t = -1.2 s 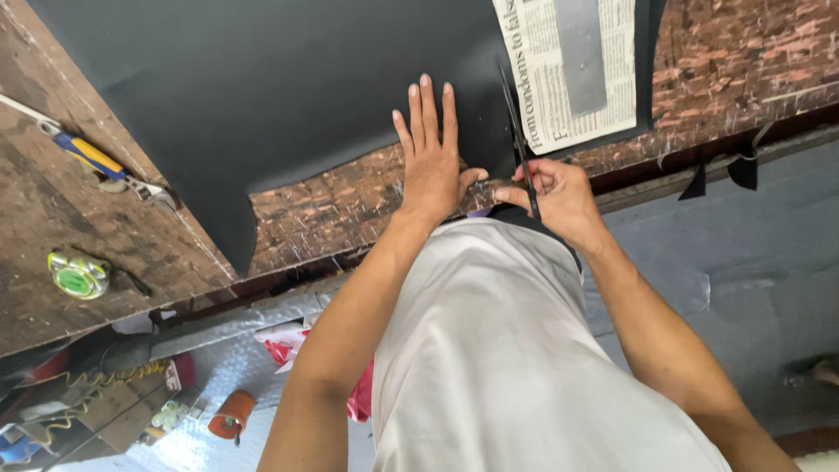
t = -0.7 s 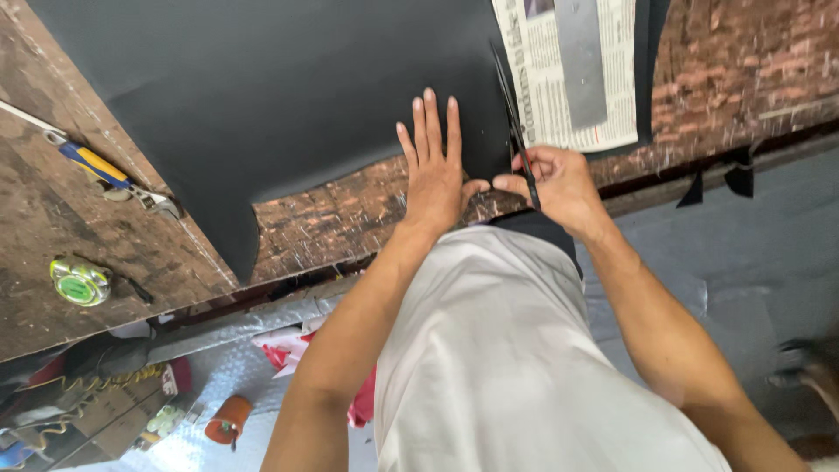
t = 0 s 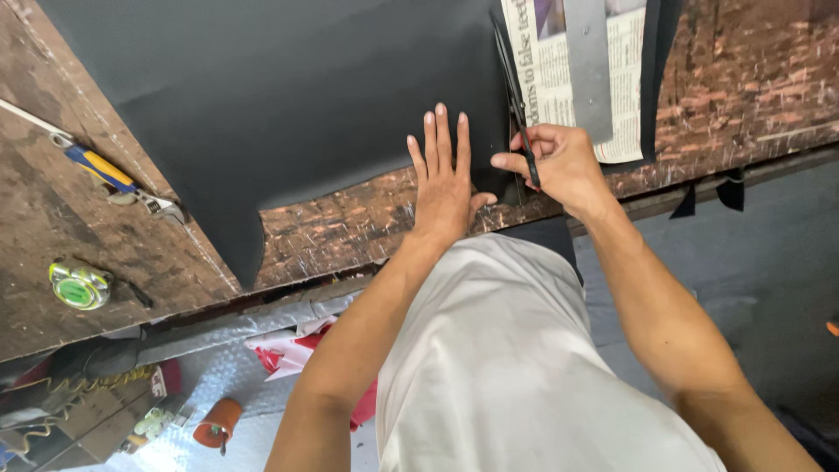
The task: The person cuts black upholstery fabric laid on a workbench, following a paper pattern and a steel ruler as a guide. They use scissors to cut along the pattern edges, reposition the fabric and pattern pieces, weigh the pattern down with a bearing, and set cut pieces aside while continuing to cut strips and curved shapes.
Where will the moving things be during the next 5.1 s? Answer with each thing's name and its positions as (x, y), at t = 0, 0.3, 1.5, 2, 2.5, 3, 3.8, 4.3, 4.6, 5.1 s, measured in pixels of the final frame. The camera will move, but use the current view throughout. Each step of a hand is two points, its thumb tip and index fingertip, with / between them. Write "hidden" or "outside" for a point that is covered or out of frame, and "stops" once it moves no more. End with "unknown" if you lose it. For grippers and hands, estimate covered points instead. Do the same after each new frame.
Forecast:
black scissors with red-trimmed handles: (518, 115) (515, 98) (742, 137) outside (786, 70) outside outside outside outside outside
right hand: (495, 160)/(512, 152) (489, 141)/(508, 135) (716, 201)/(717, 199) (824, 145)/(817, 138) (783, 134)/(783, 122) outside outside outside outside outside

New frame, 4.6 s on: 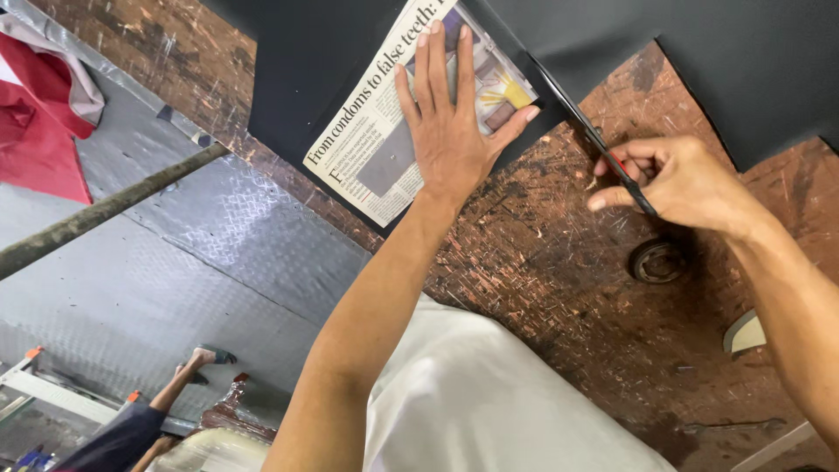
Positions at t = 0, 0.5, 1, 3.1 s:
black scissors with red-trimmed handles: (590, 135) (568, 105) (547, 78) (711, 95)
left hand: (537, 110)/(461, 36) (538, 110)/(461, 36) (539, 110)/(461, 34) (344, 70)/(329, 16)
right hand: (596, 204)/(604, 180) (578, 178)/(586, 151) (550, 145)/(562, 116) (469, 271)/(491, 245)

